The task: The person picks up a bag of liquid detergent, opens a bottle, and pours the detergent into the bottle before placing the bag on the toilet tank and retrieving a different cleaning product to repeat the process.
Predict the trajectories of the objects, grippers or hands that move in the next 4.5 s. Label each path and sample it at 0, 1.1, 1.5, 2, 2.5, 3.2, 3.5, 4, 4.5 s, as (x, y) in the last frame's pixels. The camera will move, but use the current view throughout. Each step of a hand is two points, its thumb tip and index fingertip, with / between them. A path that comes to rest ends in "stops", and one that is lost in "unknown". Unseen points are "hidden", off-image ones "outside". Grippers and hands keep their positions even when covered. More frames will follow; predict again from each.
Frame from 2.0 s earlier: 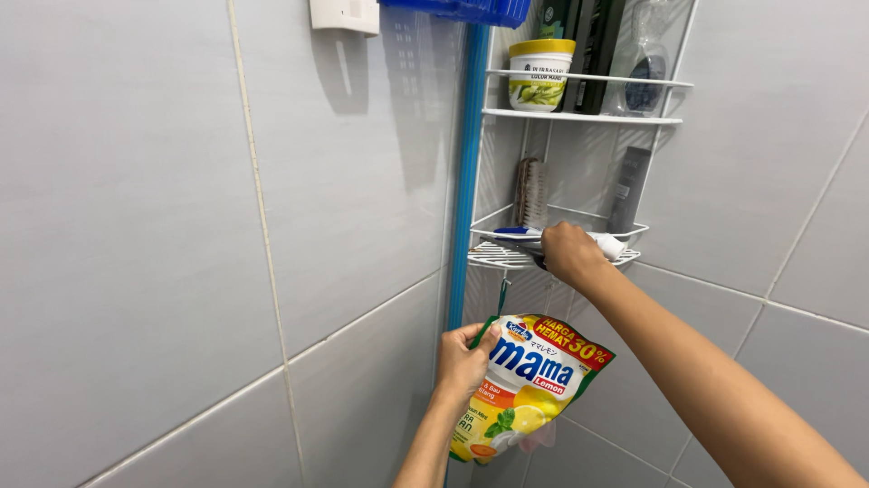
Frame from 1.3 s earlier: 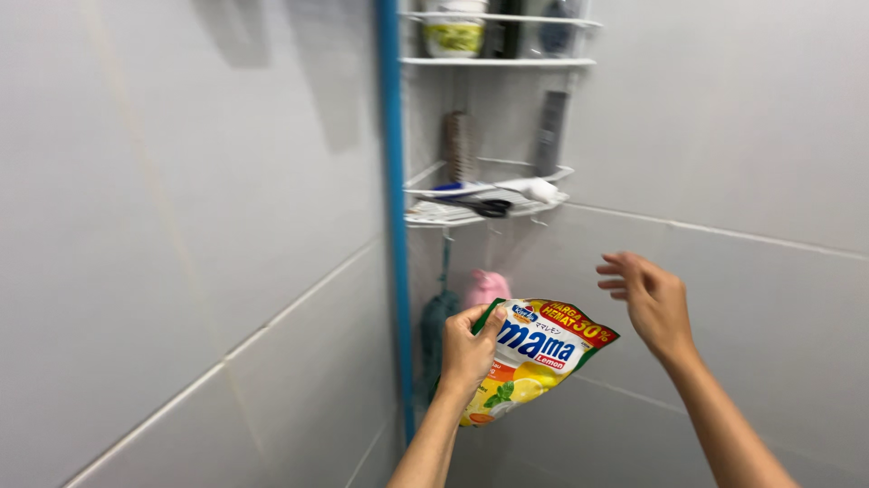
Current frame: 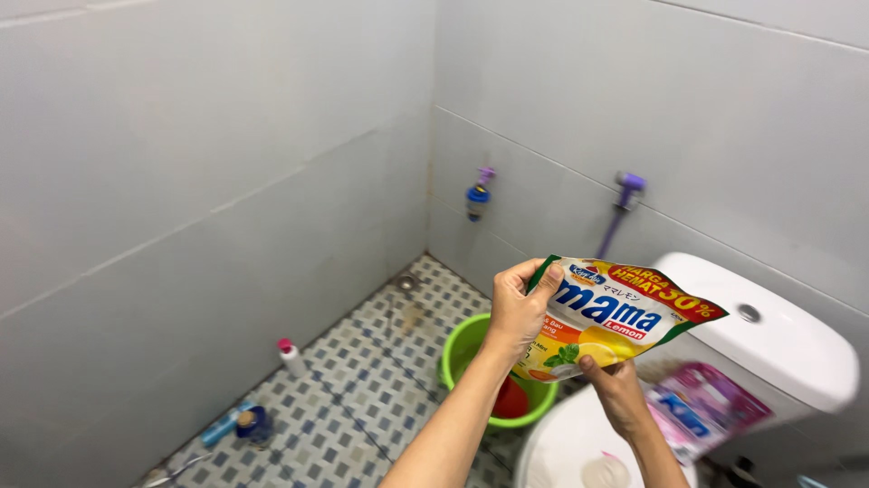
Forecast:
yellow Mama Lemon detergent pouch: (600, 321) (659, 438) (641, 414) (645, 400) (635, 418) (624, 409) (624, 408) (623, 404) (617, 400)
left hand: (563, 265)/(571, 273) (613, 376)/(623, 382) (597, 368)/(604, 371) (603, 372)/(605, 370) (592, 395)/(594, 392) (582, 399)/(581, 398) (582, 401)/(581, 400) (582, 400)/(583, 399) (580, 393)/(581, 395)
right hand: (583, 358)/(586, 336) (681, 456)/(680, 470) (664, 428)/(664, 447) (670, 397)/(670, 417) (659, 410)/(660, 432) (638, 394)/(647, 418) (637, 394)/(644, 415) (631, 384)/(642, 404) (625, 383)/(635, 397)

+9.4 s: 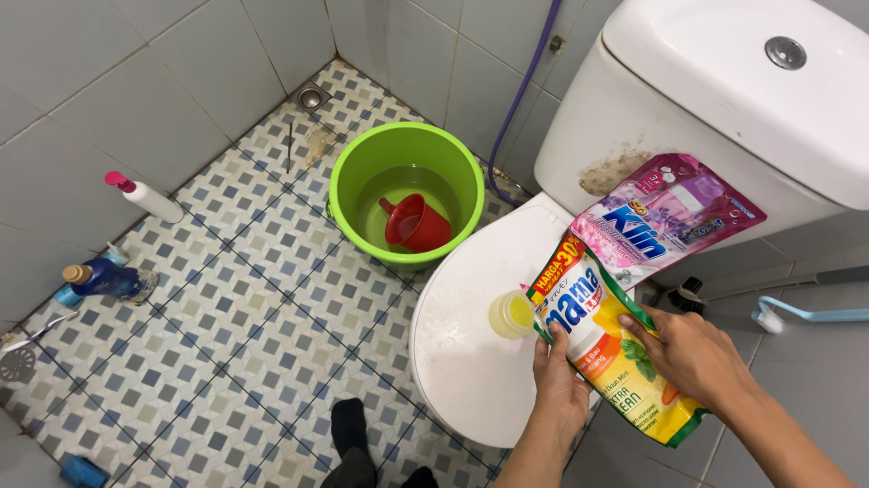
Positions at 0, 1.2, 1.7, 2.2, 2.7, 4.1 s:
right hand: (624, 322)/(637, 325) (625, 320)/(637, 321) (627, 320)/(640, 325) (630, 321)/(646, 331) (631, 320)/(644, 311) (630, 308)/(644, 302)

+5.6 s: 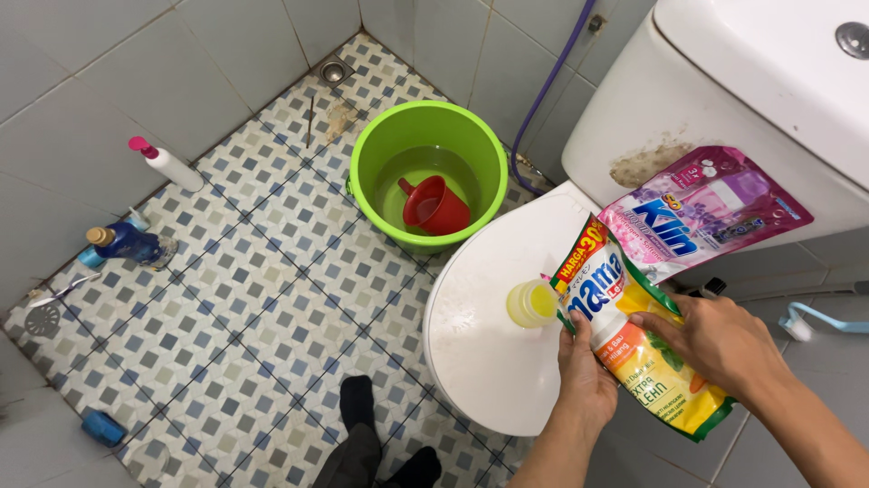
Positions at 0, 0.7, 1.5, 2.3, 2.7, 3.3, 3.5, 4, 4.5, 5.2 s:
right hand: (637, 322)/(664, 303) (634, 320)/(662, 307) (637, 325)/(662, 317) (639, 324)/(664, 319) (637, 324)/(661, 322) (637, 324)/(662, 326) (635, 322)/(663, 322) (638, 327)/(659, 317) (640, 328)/(663, 328) (641, 326)/(660, 320)

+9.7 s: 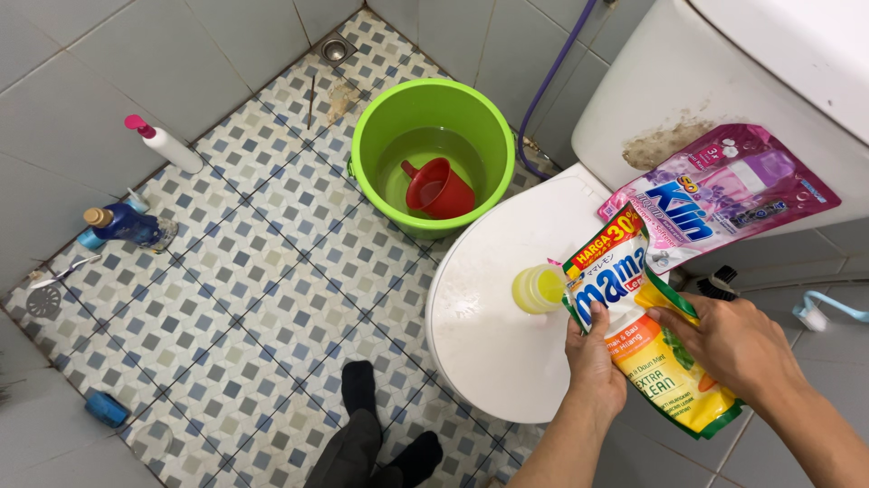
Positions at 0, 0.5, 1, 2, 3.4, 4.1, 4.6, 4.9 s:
yellow Mama Lemon detergent pouch: (646, 321) (645, 322) (647, 327) (650, 327) (654, 326) (661, 327) (673, 329) (682, 333)
left hand: (594, 302)/(595, 296) (593, 302)/(595, 297) (595, 306)/(597, 300) (597, 306)/(598, 302) (602, 304)/(601, 299) (607, 301)/(608, 295) (614, 304)/(615, 299) (618, 302)/(617, 298)
right hand: (655, 319)/(673, 309) (656, 318)/(672, 313) (659, 322)/(670, 315) (660, 323)/(666, 320) (669, 322)/(669, 311) (681, 321)/(713, 338) (695, 313)/(723, 340) (684, 308)/(717, 328)

